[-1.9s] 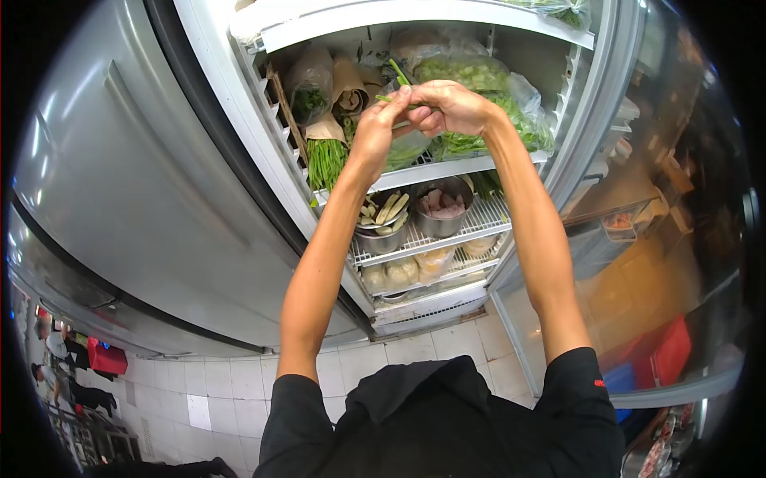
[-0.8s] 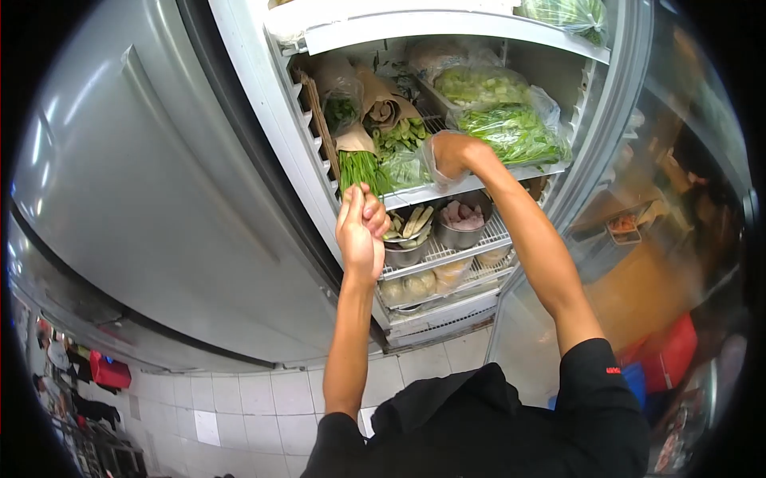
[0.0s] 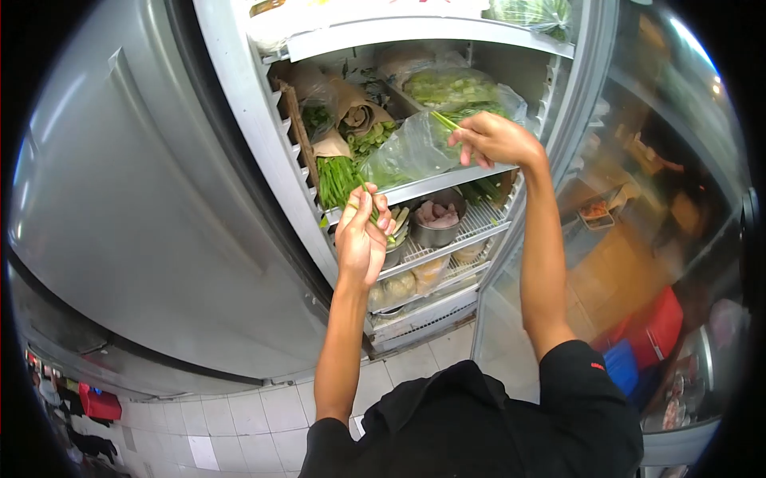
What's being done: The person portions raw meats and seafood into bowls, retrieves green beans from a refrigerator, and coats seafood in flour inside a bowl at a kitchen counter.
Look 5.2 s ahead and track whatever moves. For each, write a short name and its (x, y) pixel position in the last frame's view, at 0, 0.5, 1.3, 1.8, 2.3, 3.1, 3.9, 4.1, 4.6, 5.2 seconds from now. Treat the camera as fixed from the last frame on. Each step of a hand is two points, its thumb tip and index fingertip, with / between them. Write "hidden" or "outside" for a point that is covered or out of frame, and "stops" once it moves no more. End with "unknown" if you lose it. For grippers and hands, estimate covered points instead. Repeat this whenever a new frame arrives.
bunch of green beans: (373, 213) (467, 225) hidden hidden outside hidden hidden hidden hidden hidden
glass refrigerator door: (622, 251) (622, 251) outside hidden hidden hidden hidden hidden hidden hidden
left hand: (363, 188)/(375, 185) (469, 217)/(479, 229) outside outside outside unknown
right hand: (458, 137)/(456, 148) (486, 267)/(482, 273) outside outside (117, 474)/(124, 477) (124, 464)/(128, 463) outside unknown

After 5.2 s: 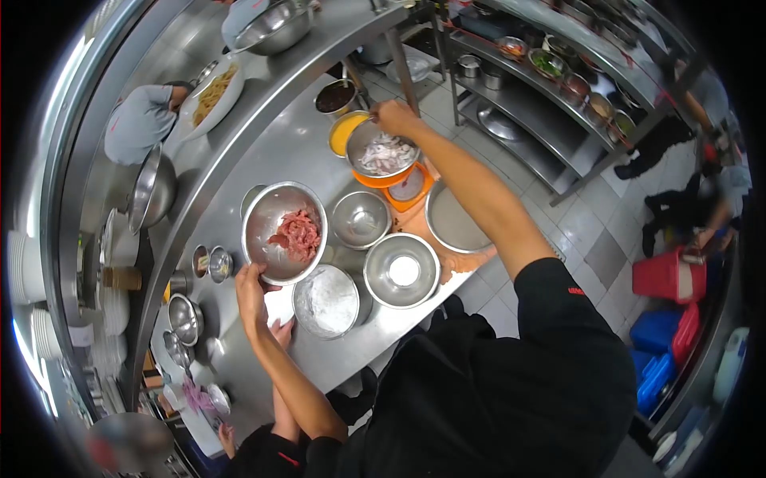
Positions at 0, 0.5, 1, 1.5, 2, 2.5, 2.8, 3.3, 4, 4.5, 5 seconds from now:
steel bowl of red meat: (285, 233) (311, 176) (328, 140) (385, 149) (379, 151) (377, 151) (361, 176) (295, 333) (290, 357) (294, 358) (292, 344)
steel squid bowl: (383, 148) (385, 145) (385, 152) (401, 273) stops
raw squid pieces: (385, 154) (386, 153) (388, 156) (405, 277) stops
left hand: (255, 260)/(266, 258) (284, 206)/(293, 205) (299, 171)/(311, 170) (359, 164)/(367, 168) (359, 159)/(354, 168) (362, 166)/(350, 163) (332, 213)/(317, 196) (283, 373)/(260, 358) (280, 394)/(264, 383) (284, 394)/(270, 386) (283, 374)/(276, 371)
right hand: (374, 119)/(374, 115) (401, 139)/(415, 126) (409, 148)/(411, 146) (428, 259)/(423, 252) (406, 266)/(407, 259) (318, 298)/(317, 296) (324, 309)/(322, 306) (304, 281)/(302, 278) (290, 374)/(274, 376) (297, 374)/(283, 371) (273, 371)/(268, 371)

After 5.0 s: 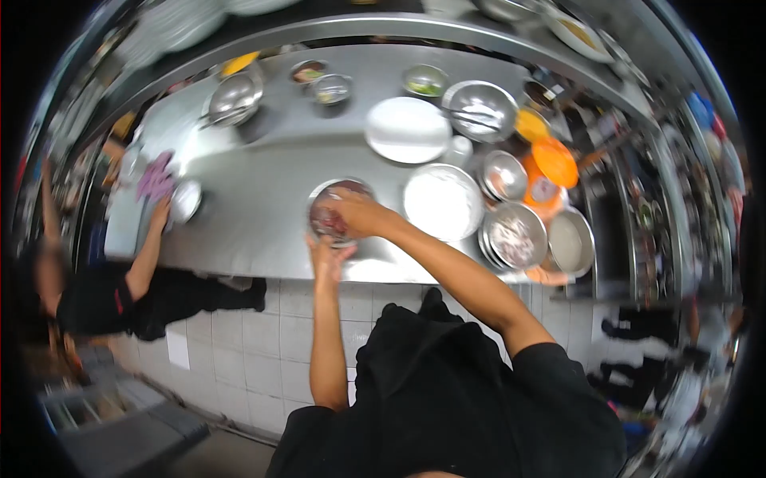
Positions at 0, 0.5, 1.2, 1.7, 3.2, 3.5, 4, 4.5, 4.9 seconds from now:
steel bowl of red meat: (341, 212) (296, 115) (296, 115) (296, 115) hidden hidden hidden hidden hidden
steel squid bowl: (516, 235) (516, 235) (489, 274) (232, 430) (78, 314) (73, 293) (65, 266) (71, 257) (55, 256)
raw squid pieces: (513, 240) (513, 240) (488, 274) (236, 431) (79, 315) (74, 293) (66, 264) (72, 256) (56, 255)
left hand: (331, 229)/(312, 221) (490, 243)/(480, 234) (452, 281)/(447, 267) (239, 445)/(237, 443) (79, 326)/(80, 325) (73, 304)/(74, 303) (64, 276)/(66, 276) (68, 268)/(70, 269) (52, 260)/(54, 263)
right hand: (337, 216)/(332, 212) (534, 269)/(536, 267) (566, 252)/(566, 249) (220, 426)/(219, 422) (116, 284)/(117, 281) (83, 263)/(83, 260) (51, 247)/(50, 245) (55, 239)/(55, 240) (60, 242)/(60, 243)

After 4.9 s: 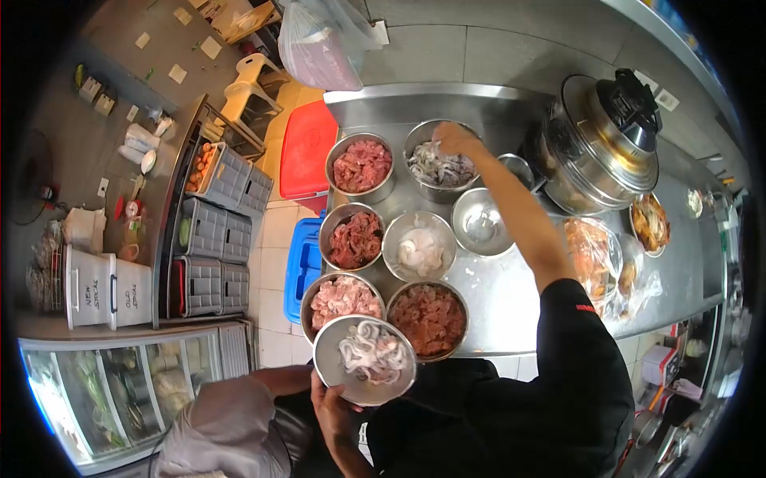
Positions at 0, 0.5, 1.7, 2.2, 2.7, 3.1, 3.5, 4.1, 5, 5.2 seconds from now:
steel squid bowl: (364, 360) (350, 263) (190, 434) outside outside outside outside outside hidden hidden
raw squid pieces: (372, 353) (356, 263) (193, 434) outside outside outside outside outside hidden outside
left hand: (339, 383)/(334, 359) (318, 296)/(307, 270) (197, 454)/(192, 448) outside outside outside outside outside unknown
right hand: (438, 146)/(435, 135) (360, 203)/(338, 197) (168, 442)/(167, 443) outside outside outside outside outside unknown

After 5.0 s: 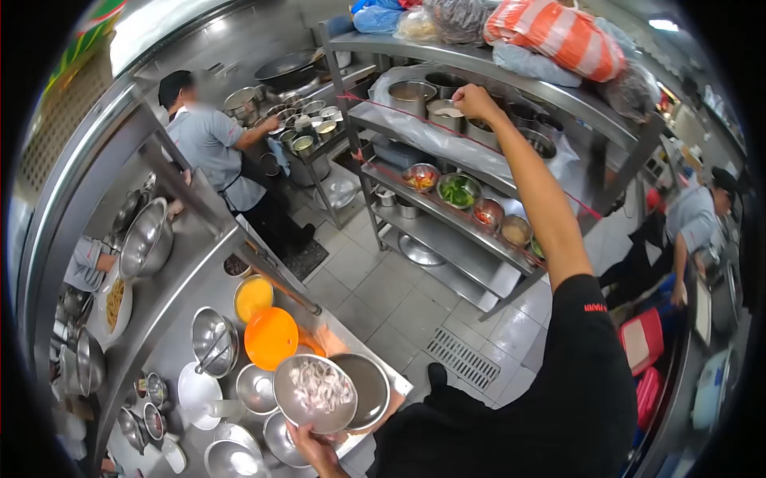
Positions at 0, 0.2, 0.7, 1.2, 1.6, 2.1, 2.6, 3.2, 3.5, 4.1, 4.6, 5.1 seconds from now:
steel squid bowl: (315, 393) (328, 391) (360, 362) (385, 309) (366, 361) (292, 373) (271, 330) stops
raw squid pieces: (321, 386) (333, 383) (362, 355) (386, 311) (365, 369) (297, 385) (271, 340) (258, 347) stops
translucent squeeze bottle: (224, 409) (224, 409) (224, 409) (224, 409) (224, 409) (224, 409) (224, 409) (217, 408) (211, 384) (201, 342) (199, 344) (207, 375)
left hand: (310, 425)/(291, 405) (327, 421)/(306, 408) (357, 393)/(333, 386) (379, 339)/(353, 324) (363, 404)/(329, 387) (291, 413)/(261, 398) (255, 358)/(242, 348) (221, 407)/(198, 402) (216, 389)/(201, 379) (220, 347)/(221, 342) (218, 351)/(218, 348) (216, 378)/(212, 361)
right hand: (458, 103)/(454, 100) (449, 103)/(447, 102) (445, 105)/(446, 101) (413, 163)/(403, 160) (351, 351)/(340, 347) (300, 377)/(274, 378) (268, 336)/(248, 334) (259, 338)/(239, 332) (241, 332)/(228, 322) (248, 339)/(243, 329) (263, 335)/(256, 326) (267, 333)/(261, 325)

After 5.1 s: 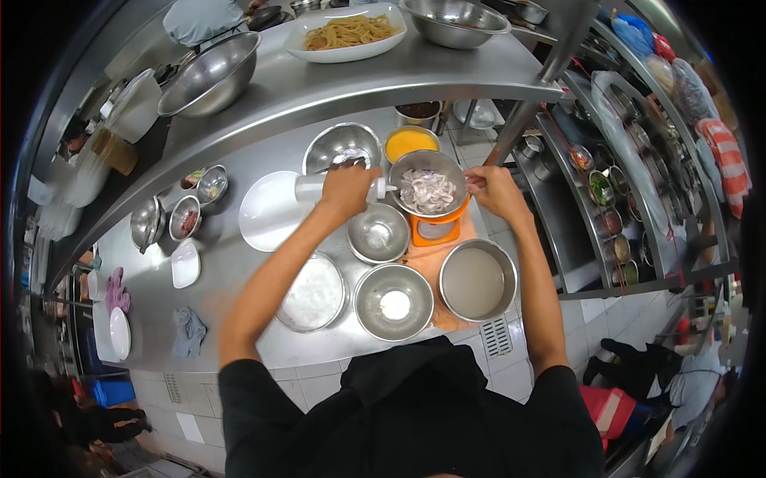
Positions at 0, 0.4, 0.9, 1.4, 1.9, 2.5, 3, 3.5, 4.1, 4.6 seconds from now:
steel squid bowl: (426, 184) (426, 184) (416, 193) (341, 277) (290, 356) (247, 362) (248, 350) (257, 343) (252, 269) (223, 281)
raw squid pieces: (426, 190) (419, 190) (410, 200) (341, 285) (290, 360) (242, 371) (246, 363) (251, 351) (297, 296) (304, 294)
translucent squeeze bottle: (335, 188) (308, 212) (303, 231) stops
left hand: (361, 194)/(370, 173) (337, 213)/(313, 196) (396, 209)/(384, 192) (333, 308)/(309, 285) (285, 387)/(257, 373) (240, 389)/(221, 376) (241, 378)/(228, 366) (243, 372)/(232, 350) (243, 301)/(229, 274) (216, 315)/(189, 291)
right hand: (474, 183)/(469, 172) (424, 185)/(433, 159) (413, 195)/(402, 175) (355, 290)/(324, 276) (295, 357)/(270, 344) (250, 376)/(230, 365) (248, 371)/(224, 360) (258, 358)/(238, 338) (290, 290)/(274, 280) (297, 305)/(295, 275)

